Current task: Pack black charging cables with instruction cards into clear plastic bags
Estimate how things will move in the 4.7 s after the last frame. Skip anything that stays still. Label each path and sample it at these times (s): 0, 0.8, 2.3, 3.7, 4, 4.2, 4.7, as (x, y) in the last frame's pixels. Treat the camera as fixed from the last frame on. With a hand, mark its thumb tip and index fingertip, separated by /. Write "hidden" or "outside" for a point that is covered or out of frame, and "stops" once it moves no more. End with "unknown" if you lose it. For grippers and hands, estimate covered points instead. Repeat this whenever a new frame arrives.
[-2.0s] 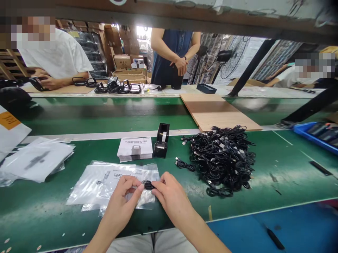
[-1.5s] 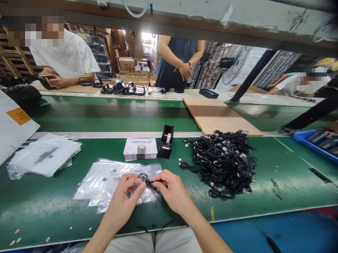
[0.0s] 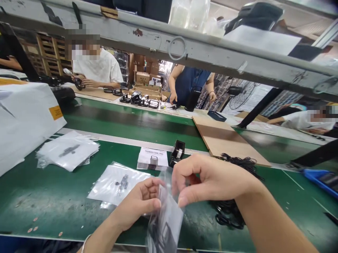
coiled black charging cable: (165, 238) (161, 201) (160, 201) hidden hidden hidden hidden
clear plastic bag: (165, 219) (163, 196) (160, 193) hidden hidden hidden hidden
white instruction card: (169, 221) (159, 200) (158, 194) hidden hidden hidden hidden
white instruction card: (153, 157) (153, 157) (153, 157) (153, 157) (153, 157) (152, 160) (139, 178)
left hand: (163, 202)/(166, 186) (158, 174)/(160, 179) (156, 181)/(155, 186) unknown
right hand: (179, 204)/(181, 206) (186, 183)/(184, 177) (185, 159)/(184, 162) (174, 204)/(174, 207) (158, 174)/(155, 166) (154, 166)/(154, 163) (153, 178)/(147, 175)

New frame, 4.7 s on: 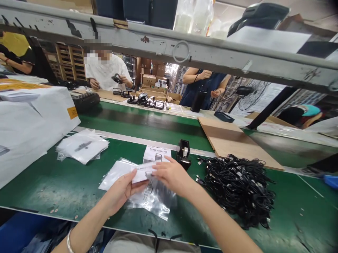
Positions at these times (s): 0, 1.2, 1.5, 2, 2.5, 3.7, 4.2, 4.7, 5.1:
white instruction card: (145, 172) (195, 201) (192, 208) (189, 218) (175, 200) (160, 183) (162, 157) (183, 206) (173, 186)
clear plastic bag: (138, 188) (141, 183) (141, 183) (140, 184) (141, 183) (143, 183) (158, 168) (181, 202) (171, 184)
coiled black charging cable: hidden (205, 182) (205, 182) (205, 182) (205, 182) (175, 191) (160, 160) (171, 205) (168, 186)
left hand: (138, 171)/(145, 171) (167, 195)/(165, 206) (168, 198)/(168, 198) (171, 209)/(169, 209) (173, 201)/(174, 206) (169, 188)/(168, 194) (155, 159)/(153, 159) (172, 180)/(170, 187) (169, 173)/(165, 170)
right hand: (158, 173)/(152, 170) (207, 213)/(208, 222) (203, 220)/(208, 234) (203, 224)/(203, 244) (185, 205)/(187, 212) (178, 188)/(180, 191) (164, 164)/(163, 169) (196, 188)/(196, 191) (183, 182)/(181, 179)

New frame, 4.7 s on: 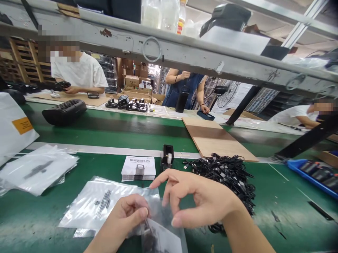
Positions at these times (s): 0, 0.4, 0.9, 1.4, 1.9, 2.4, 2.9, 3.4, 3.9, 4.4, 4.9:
white instruction card: (164, 239) (154, 209) (162, 213) (162, 218) (165, 219) (156, 208) (154, 202) (153, 202) hidden hidden hidden
clear plastic bag: (164, 228) (154, 204) (162, 209) (162, 215) (165, 215) (154, 205) (154, 201) (153, 206) hidden hidden hidden
coiled black charging cable: (149, 240) (148, 210) (152, 213) (151, 222) (156, 224) (148, 217) (148, 213) (152, 222) hidden hidden hidden
left hand: (148, 206)/(148, 214) (148, 194)/(143, 190) (147, 188)/(153, 193) (150, 197)/(154, 198) (158, 195)/(155, 204) (147, 190)/(146, 194) (146, 188)/(145, 193) (148, 197)/(146, 200) unknown
right hand: (174, 221)/(173, 226) (164, 202)/(163, 198) (171, 192)/(177, 197) (173, 195)/(169, 197) (180, 188)/(172, 188) (171, 167)/(167, 169) (171, 183)/(172, 192) (152, 194)/(158, 211) (144, 189)/(142, 177) (142, 178)/(141, 172) (131, 184)/(129, 159)

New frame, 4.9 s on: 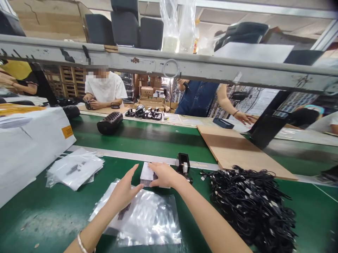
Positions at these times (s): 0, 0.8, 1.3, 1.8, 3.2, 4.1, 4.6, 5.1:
white instruction card: (154, 173) (154, 174) (155, 205) (189, 249) (176, 220) (151, 207) (155, 209) (155, 209)
clear plastic bag: (140, 214) (140, 214) (140, 214) (141, 210) (137, 210) (153, 201) (152, 202) (150, 204)
left hand: (142, 184)/(138, 166) (140, 192)/(141, 182) (148, 200)/(153, 199) (146, 206)/(143, 207) (150, 215)/(151, 222) unknown
right hand: (150, 189)/(147, 165) (154, 188)/(153, 179) (165, 208)/(167, 187) (200, 240)/(194, 246) (185, 221)/(180, 220) (173, 223)/(172, 224) (267, 214)/(269, 212) (243, 234)/(238, 220)

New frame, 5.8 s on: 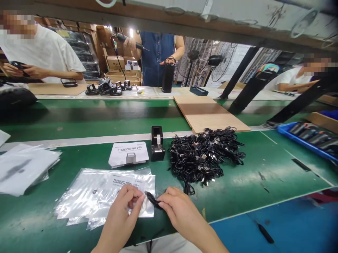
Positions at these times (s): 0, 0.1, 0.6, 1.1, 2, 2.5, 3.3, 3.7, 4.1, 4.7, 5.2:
white instruction card: (126, 190) (126, 190) (126, 190) (126, 190) (138, 236) (139, 213) (141, 219) (138, 210) (136, 192) (142, 196) (144, 194)
clear plastic bag: (112, 192) (112, 192) (113, 193) (112, 192) (127, 231) (130, 214) (132, 217) (132, 209) (130, 192) (138, 196) (141, 191)
coiled black charging cable: (153, 200) (151, 202) (148, 201) (138, 187) outside (118, 227) (113, 235) (106, 230) (110, 204) (127, 204) (133, 198)
left hand: (143, 197)/(143, 202) (144, 199)/(143, 203) (140, 200)/(140, 204) (142, 199)/(144, 202) (126, 228)/(125, 206) (138, 194)/(128, 197) (139, 192)/(141, 197) (127, 188)/(134, 195) (119, 184)/(123, 188) (130, 182)/(133, 180) (136, 176)/(138, 181)
right hand: (162, 201)/(157, 209) (163, 202)/(160, 211) (160, 202)/(159, 206) (148, 193)/(144, 196) outside/(156, 231) (133, 219)/(144, 198) (126, 195)/(127, 197) (145, 196)/(152, 194) (155, 180)/(151, 158) (153, 174)/(146, 175) (160, 164)/(158, 150)

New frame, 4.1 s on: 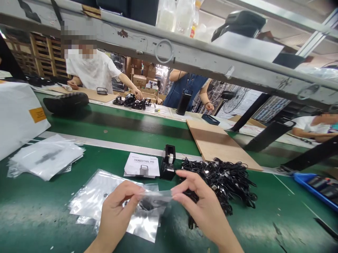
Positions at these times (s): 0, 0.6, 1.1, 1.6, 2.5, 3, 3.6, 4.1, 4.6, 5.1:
clear plastic bag: (152, 202) (153, 208) (154, 205) (148, 202) (149, 199) hidden hidden hidden hidden hidden
coiled black charging cable: (146, 204) (147, 215) (150, 213) (145, 209) (147, 207) hidden hidden hidden hidden hidden
white instruction card: (142, 165) (142, 165) (142, 165) (142, 165) (142, 165) (142, 165) (141, 164) (160, 210) (186, 225) (180, 222)
clear plastic bag: (108, 198) (108, 198) (108, 198) (108, 198) (108, 198) (123, 200) (123, 199) (123, 199) (128, 198) (130, 198)
left hand: (142, 191)/(145, 196) (146, 193)/(148, 192) (153, 188)/(151, 194) (144, 187)/(143, 190) (143, 187)/(142, 193) unknown
right hand: (175, 196)/(173, 175) (168, 190)/(162, 189) (176, 183)/(174, 169) (173, 163)/(172, 167) (159, 194)/(171, 169) (151, 199)/(151, 183) (147, 171)/(144, 173) (179, 209)/(180, 219) (205, 228)/(205, 237) (197, 229)/(197, 239)

